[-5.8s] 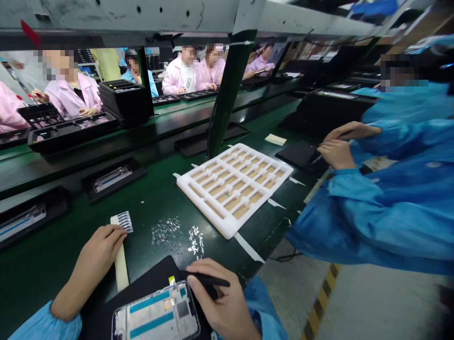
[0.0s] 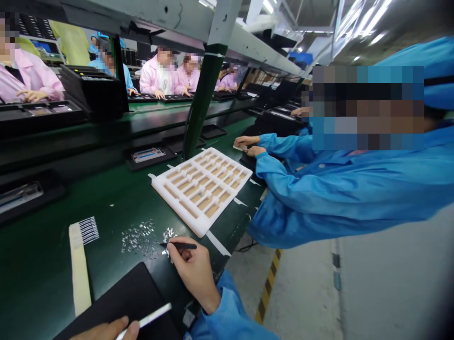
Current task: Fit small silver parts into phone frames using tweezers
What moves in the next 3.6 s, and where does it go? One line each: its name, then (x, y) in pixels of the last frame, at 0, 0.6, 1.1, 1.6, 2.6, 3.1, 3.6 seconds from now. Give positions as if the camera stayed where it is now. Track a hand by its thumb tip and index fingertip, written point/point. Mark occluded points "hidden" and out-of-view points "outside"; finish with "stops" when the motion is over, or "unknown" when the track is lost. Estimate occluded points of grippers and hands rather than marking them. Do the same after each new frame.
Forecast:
black tweezers: (180, 246) (174, 302) (160, 302) (162, 300) (160, 324) (181, 281) (184, 274)
right hand: (169, 244)/(168, 242) (159, 308)/(154, 309) (146, 309)/(138, 314) (148, 306)/(140, 311) (147, 323)/(136, 320) (171, 279)/(164, 280) (176, 273)/(169, 273)

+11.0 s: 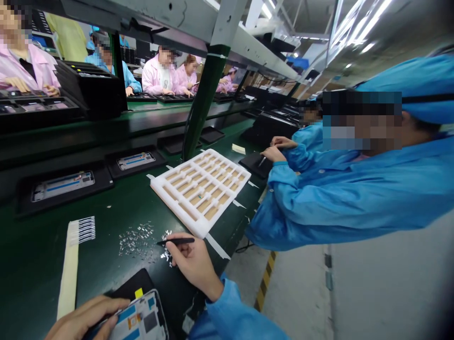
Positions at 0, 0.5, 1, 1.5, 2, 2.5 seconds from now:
black tweezers: (177, 241) (184, 262) (158, 296) (159, 296) (160, 296) (164, 304)
phone frame with blue strips: hidden (125, 334) outside stops
right hand: (164, 244)/(165, 241) (166, 269)/(164, 267) (144, 306)/(138, 306) (144, 305)/(138, 305) (146, 305)/(140, 305) (149, 310)/(138, 310)

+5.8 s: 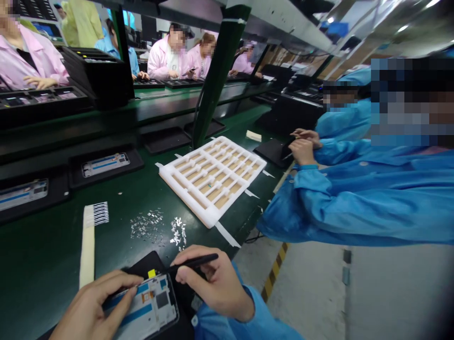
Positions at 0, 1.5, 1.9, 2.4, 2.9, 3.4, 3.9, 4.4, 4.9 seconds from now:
black tweezers: (193, 263) (173, 282) (169, 298) (169, 303) (186, 279) (200, 278) (187, 288) (175, 297) (164, 305)
phone frame with blue strips: (139, 311) (136, 315) (134, 315) (132, 319) (129, 318) (129, 318) (134, 335) (138, 327) (134, 324)
left hand: (138, 288)/(143, 282) (139, 287)/(142, 281) (138, 289)/(143, 280) (130, 298)/(142, 273) (99, 229)/(98, 224) (96, 232)/(105, 226) (136, 312)/(134, 309) (129, 307)/(132, 296) (111, 320)/(124, 304)
right hand: (177, 269)/(172, 267) (161, 287)/(151, 283) (156, 298)/(145, 290) (155, 300)/(146, 294) (171, 279)/(162, 276) (188, 275)/(175, 277) unknown

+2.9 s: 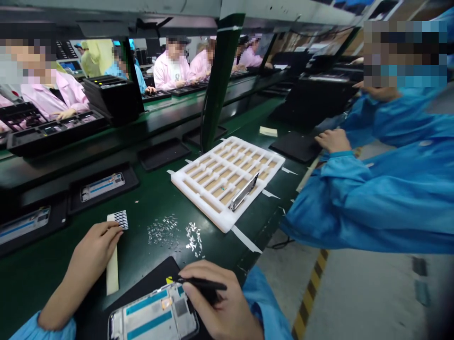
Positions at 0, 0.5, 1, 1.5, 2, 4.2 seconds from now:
black tweezers: (202, 283) (216, 283) (204, 293) (194, 301) (184, 309) hidden
phone frame with blue strips: (152, 316) (152, 316) (157, 335) (160, 329) (157, 325) hidden
left hand: (121, 235)/(120, 231) (118, 238)/(126, 233) (156, 312)/(155, 310) (151, 308)/(153, 298) (136, 319)/(147, 306) (177, 181)/(172, 180)
right hand: (188, 284)/(179, 279) (204, 280)/(191, 281) unknown

